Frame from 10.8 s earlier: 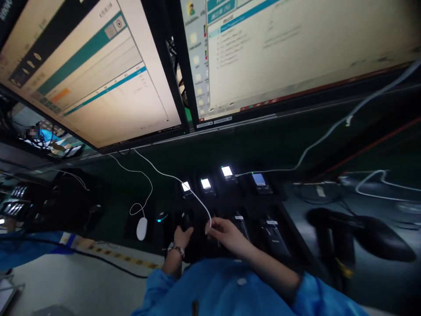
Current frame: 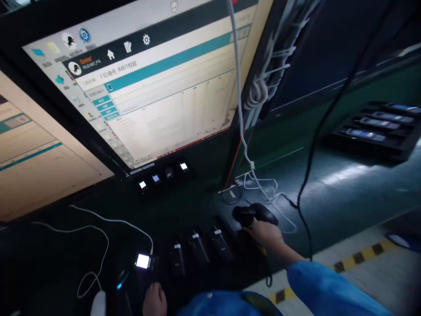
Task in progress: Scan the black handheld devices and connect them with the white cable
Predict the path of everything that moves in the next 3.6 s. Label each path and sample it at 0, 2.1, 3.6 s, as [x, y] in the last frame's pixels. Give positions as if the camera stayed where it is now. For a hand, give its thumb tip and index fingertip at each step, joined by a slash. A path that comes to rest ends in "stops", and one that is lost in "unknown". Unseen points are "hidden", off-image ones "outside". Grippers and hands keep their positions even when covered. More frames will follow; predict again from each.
long white cable: [249, 160] [219, 199] [245, 190]
black handheld device: [221, 243] hidden [204, 242]
right hand: [247, 226]/[254, 231] [244, 259]/[242, 264] [223, 262]/[223, 272]

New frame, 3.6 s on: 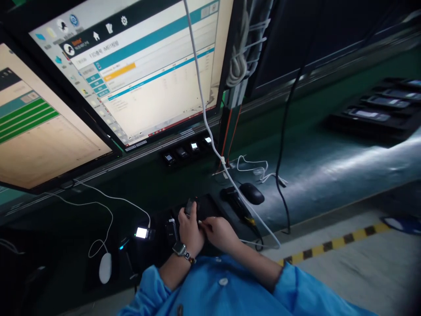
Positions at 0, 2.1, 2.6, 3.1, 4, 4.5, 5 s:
white cable: [115, 197] [117, 205] [106, 212] [111, 202] [116, 206] [122, 191] [127, 190]
long white cable: [222, 162] [209, 145] stops
black barcode scanner with blue light: [124, 248] [124, 248] [124, 248] [133, 245] [132, 241] [124, 247] [124, 247]
black handheld device: [143, 233] hidden [150, 246] stops
black handheld device: [172, 232] [172, 232] [172, 232] [172, 232] [172, 232] [172, 232] [166, 241]
black handheld device: [191, 211] [203, 204] stops
right hand: [204, 224]/[204, 231] [154, 226]/[153, 231] [141, 219]/[138, 221] [144, 221]/[140, 222] [151, 215]/[147, 218] [153, 215]/[154, 211] [157, 220]/[162, 217]

